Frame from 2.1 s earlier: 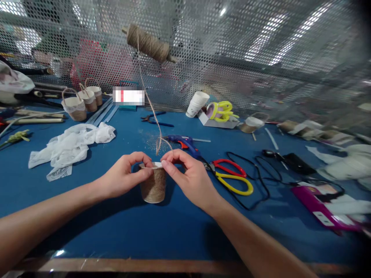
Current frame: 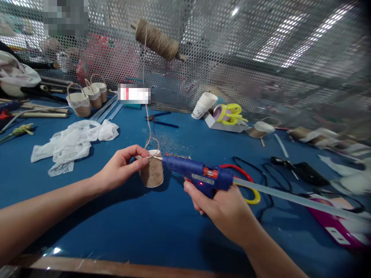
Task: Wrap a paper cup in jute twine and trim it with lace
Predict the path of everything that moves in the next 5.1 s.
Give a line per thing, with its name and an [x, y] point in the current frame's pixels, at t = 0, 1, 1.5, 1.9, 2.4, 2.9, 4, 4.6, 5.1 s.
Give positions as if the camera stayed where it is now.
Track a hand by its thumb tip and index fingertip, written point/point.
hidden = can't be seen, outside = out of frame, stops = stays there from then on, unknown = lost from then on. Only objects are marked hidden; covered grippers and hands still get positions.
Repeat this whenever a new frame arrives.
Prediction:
blue hot glue gun: [201, 174] [203, 176] [203, 176] [201, 171] [203, 175] [199, 180] [198, 168] [202, 163] [200, 165]
left hand: [149, 158]/[146, 163] [150, 159]/[146, 164] [149, 159]/[146, 164] [149, 159]/[144, 164] [148, 160]/[145, 164] [149, 160]/[146, 164] [149, 160]/[144, 165] [142, 156]/[140, 160] [142, 156]/[140, 161]
right hand: [185, 183]/[187, 191] [189, 189]/[188, 203] [189, 188]/[196, 207] [192, 183]/[187, 190] [191, 185]/[187, 195] [185, 187]/[190, 201] [187, 176]/[189, 187] [187, 171]/[192, 186] [186, 173]/[191, 187]

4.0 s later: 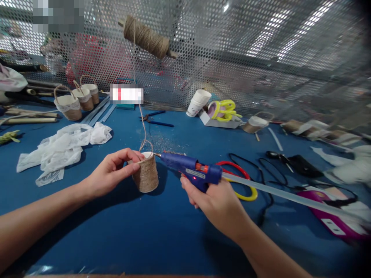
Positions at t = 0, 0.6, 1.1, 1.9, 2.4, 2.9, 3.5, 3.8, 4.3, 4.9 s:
blue hot glue gun: [193, 168] [196, 163] [195, 165] [194, 166] [193, 168] [192, 167] [192, 168] [192, 169] [192, 165] [197, 141]
left hand: [141, 163]/[137, 168] [134, 159]/[132, 163] [134, 160]/[133, 164] [135, 159]/[133, 164] [135, 160]/[132, 164] [135, 160]/[132, 164] [135, 159]/[131, 164] [134, 160]/[131, 164] [135, 159]/[131, 164] [135, 163]/[133, 167]
right hand: [182, 177]/[184, 188] [181, 172]/[187, 187] [180, 175]/[186, 189] [180, 176]/[185, 187] [179, 178]/[182, 188] [179, 178]/[182, 186] [178, 178]/[180, 185] [177, 179]/[179, 185] [178, 175]/[181, 184] [187, 148]/[191, 154]

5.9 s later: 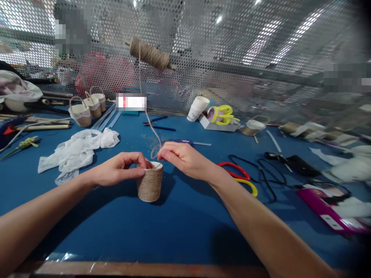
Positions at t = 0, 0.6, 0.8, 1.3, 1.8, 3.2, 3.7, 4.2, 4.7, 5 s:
twine-wrapped paper cup: [150, 182] [152, 189] [153, 191] [154, 196] [156, 194] [152, 187] stops
strand of jute twine: [160, 144] [171, 150] [173, 151] [169, 154] [164, 153] [165, 152] [164, 152] [163, 152] [163, 152] [160, 147]
left hand: [146, 171]/[143, 174] [147, 173]/[144, 175] [147, 175]/[144, 177] [145, 175]/[144, 178] [146, 172]/[146, 175] [159, 178]/[155, 178] [158, 177]/[153, 179] [156, 172]/[154, 175] [153, 173]/[152, 176] [152, 170]/[148, 174]
right hand: [160, 152]/[159, 162] [173, 169]/[174, 177] [173, 170]/[175, 178] [169, 173]/[168, 175] [170, 173]/[168, 177] [167, 173]/[163, 175] [167, 173]/[162, 175] [165, 173]/[161, 177] [163, 172]/[158, 176] [175, 161]/[165, 149]

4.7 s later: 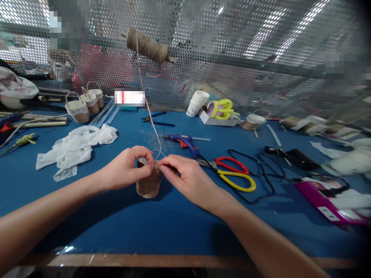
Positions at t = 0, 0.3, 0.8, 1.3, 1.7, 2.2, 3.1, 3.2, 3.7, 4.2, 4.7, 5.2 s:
twine-wrapped paper cup: [148, 180] [148, 180] [152, 178] [153, 178] [152, 177] [153, 179] [155, 165] stops
blue hot glue gun: [185, 142] [185, 142] [186, 141] [182, 141] [182, 141] [182, 141] [209, 140] [203, 150] [197, 161] [193, 165] [193, 165] [195, 160]
strand of jute twine: [160, 146] [150, 135] stops
left hand: [151, 167]/[150, 170] [149, 165]/[146, 169] [149, 165]/[147, 169] [154, 172]/[150, 161] [133, 137]/[130, 155] [154, 173]/[147, 175] [148, 166]/[143, 166] [147, 165]/[143, 165] stops
right hand: [161, 166]/[156, 170] [172, 155]/[163, 144] [187, 147]/[186, 146] [159, 165]/[157, 168] [160, 166]/[157, 169] [175, 148]/[172, 143] [190, 154]/[187, 157] [189, 161]/[189, 167] [185, 170]/[197, 186] [187, 175]/[179, 174] [192, 174]/[176, 173] [185, 171]/[188, 181]

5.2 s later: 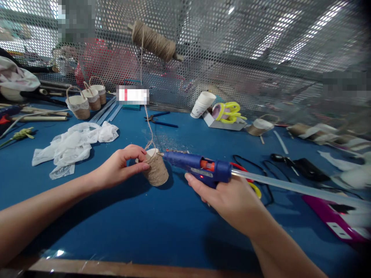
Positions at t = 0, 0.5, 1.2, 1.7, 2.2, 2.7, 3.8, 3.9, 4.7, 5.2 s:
right hand: [188, 177]/[190, 188] [188, 178]/[191, 191] [188, 174]/[198, 192] [189, 173]/[193, 188] [187, 177]/[196, 194] [188, 172]/[198, 187] [188, 170]/[199, 184] [187, 173]/[199, 187] [186, 172]/[197, 186] [187, 167]/[197, 180]

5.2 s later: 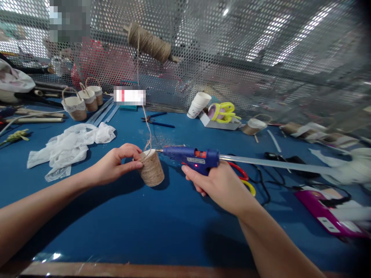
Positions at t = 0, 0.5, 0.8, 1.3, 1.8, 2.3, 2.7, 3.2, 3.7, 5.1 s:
twine-wrapped paper cup: [151, 168] [152, 171] [152, 172] [152, 175] [151, 187] [149, 193] [147, 192] [148, 197] [148, 201] [157, 188]
blue hot glue gun: [194, 158] [195, 139] [190, 144] stops
strand of jute twine: [151, 137] [151, 137] [151, 137] [166, 134] [138, 145] [169, 143] [167, 149] [169, 150] [155, 151] [152, 147]
left hand: [142, 164]/[138, 167] [144, 167]/[140, 172] [145, 171]/[142, 175] [146, 174]/[143, 177] [145, 183]/[140, 186] [144, 180]/[141, 183] [144, 179]/[141, 183] [145, 180]/[139, 186] [142, 178]/[139, 184] [154, 176]/[152, 177]
right hand: [183, 166]/[193, 179] [190, 141]/[192, 149] [188, 140]/[197, 149] [163, 131]/[166, 136] [153, 149]/[148, 161] [164, 169]/[169, 176] [167, 170]/[172, 180] [166, 170]/[168, 176] [166, 170]/[168, 175] [163, 170]/[160, 171]

